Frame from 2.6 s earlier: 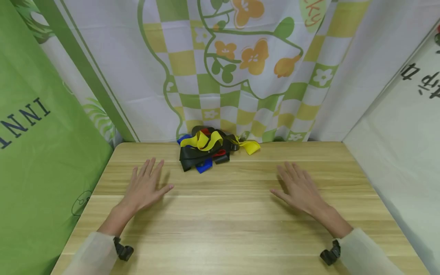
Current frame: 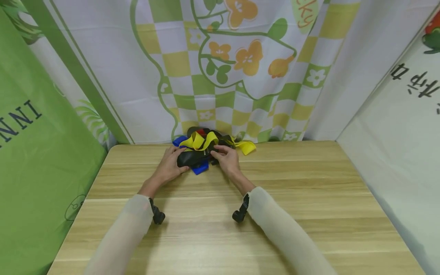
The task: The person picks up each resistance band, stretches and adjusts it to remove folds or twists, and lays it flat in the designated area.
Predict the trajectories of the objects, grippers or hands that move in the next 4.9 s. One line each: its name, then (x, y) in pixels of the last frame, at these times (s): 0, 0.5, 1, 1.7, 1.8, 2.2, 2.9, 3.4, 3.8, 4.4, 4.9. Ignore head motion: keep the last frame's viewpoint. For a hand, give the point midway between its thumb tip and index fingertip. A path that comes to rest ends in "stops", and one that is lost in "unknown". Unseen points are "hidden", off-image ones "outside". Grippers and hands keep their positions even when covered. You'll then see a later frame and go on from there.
black resistance band: (192, 158) (194, 155) (194, 155) (195, 156) (195, 156) (199, 156) (202, 153) (200, 157) (200, 162) (185, 178) (172, 192)
left hand: (191, 158) (190, 160) (191, 161) (196, 162) (196, 161) (199, 159) (203, 163) (202, 168) (196, 184) (180, 202) (167, 215)
right hand: (215, 149) (217, 149) (217, 145) (218, 142) (219, 142) (223, 140) (225, 131) (224, 122) (223, 122) (206, 134) (190, 148)

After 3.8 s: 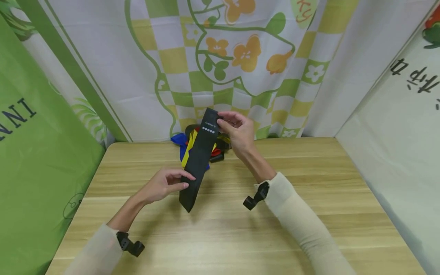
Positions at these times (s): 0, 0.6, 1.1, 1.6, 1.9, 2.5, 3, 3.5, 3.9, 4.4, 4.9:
black resistance band: (198, 160) (183, 176) (170, 190) (160, 202) (157, 207) (153, 211) stops
left hand: (194, 182) (178, 200) (166, 213) (157, 225) (154, 230) (152, 233) (152, 234) (152, 213) (162, 189) (174, 163) (184, 156)
right hand: (220, 120) (204, 132) (188, 146) (174, 159) (170, 165) (167, 170) (167, 169) (172, 156) (190, 139) (199, 135) (199, 135)

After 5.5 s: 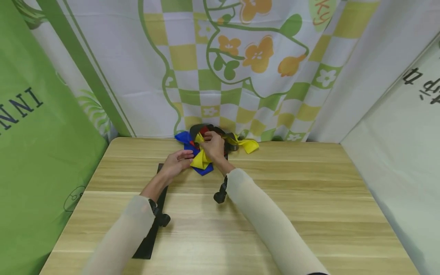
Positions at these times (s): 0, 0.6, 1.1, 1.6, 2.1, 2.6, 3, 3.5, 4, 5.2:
yellow resistance band: (201, 157) (203, 147) (203, 142) (205, 140) (204, 143) (204, 145) (206, 147) (204, 154) (194, 166) (177, 197)
left hand: (197, 156) (202, 150) (205, 147) (206, 141) (204, 142) (201, 144) (202, 155) (202, 177) (192, 190) (174, 225)
right hand: (205, 138) (206, 133) (208, 125) (214, 113) (214, 115) (218, 111) (221, 109) (219, 113) (209, 126) (188, 154)

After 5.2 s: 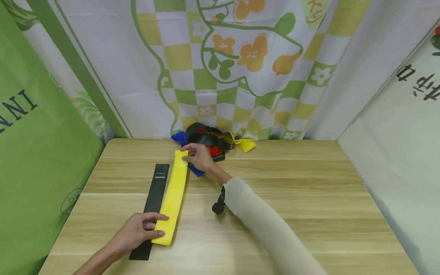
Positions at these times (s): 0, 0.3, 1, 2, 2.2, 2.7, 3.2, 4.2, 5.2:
yellow resistance band: (174, 197) (170, 202) (168, 207) stops
blue resistance band: (183, 141) (183, 141) (183, 141) (183, 141) (183, 141) (183, 141) (187, 152) (187, 155) (189, 158)
left hand: (171, 225) (168, 230) (167, 234) (166, 190) (165, 172) (173, 154) (189, 152) (194, 156) (193, 152)
right hand: (185, 154) (182, 160) (179, 164) (194, 152) (197, 155) (204, 163) (208, 168) stops

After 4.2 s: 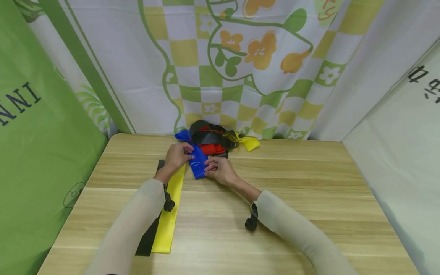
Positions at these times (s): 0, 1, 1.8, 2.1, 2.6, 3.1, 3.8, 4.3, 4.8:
blue resistance band: (196, 155) (197, 158) (200, 153) (201, 150) (202, 147) (200, 143) (204, 150) (204, 145) (202, 149)
left hand: (197, 153) (196, 149) (199, 142) (203, 140) (201, 135) (199, 125) (201, 117) (203, 109) (197, 112)
right hand: (208, 169) (210, 168) (205, 152) (204, 146) (205, 147) (206, 148) (212, 148) (206, 162) (206, 175)

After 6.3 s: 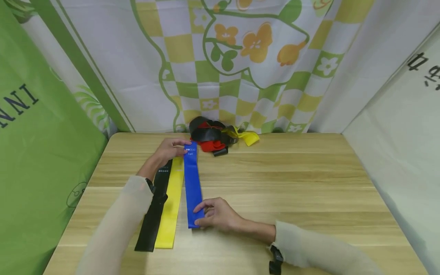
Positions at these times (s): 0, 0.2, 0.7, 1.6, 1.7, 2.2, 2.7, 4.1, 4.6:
blue resistance band: (192, 185) (191, 191) (189, 198) (188, 200) stops
black resistance band: (207, 134) (207, 134) (207, 134) (207, 134) (207, 134) (207, 134) (207, 134) (209, 139) (212, 146)
left hand: (193, 148) (194, 153) (196, 159) (196, 160) (195, 159) (194, 134) (200, 123) (203, 125) (202, 127)
right hand: (199, 218) (195, 224) (190, 234) (185, 238) (187, 236) (202, 201) (221, 154) (227, 142) (233, 144)

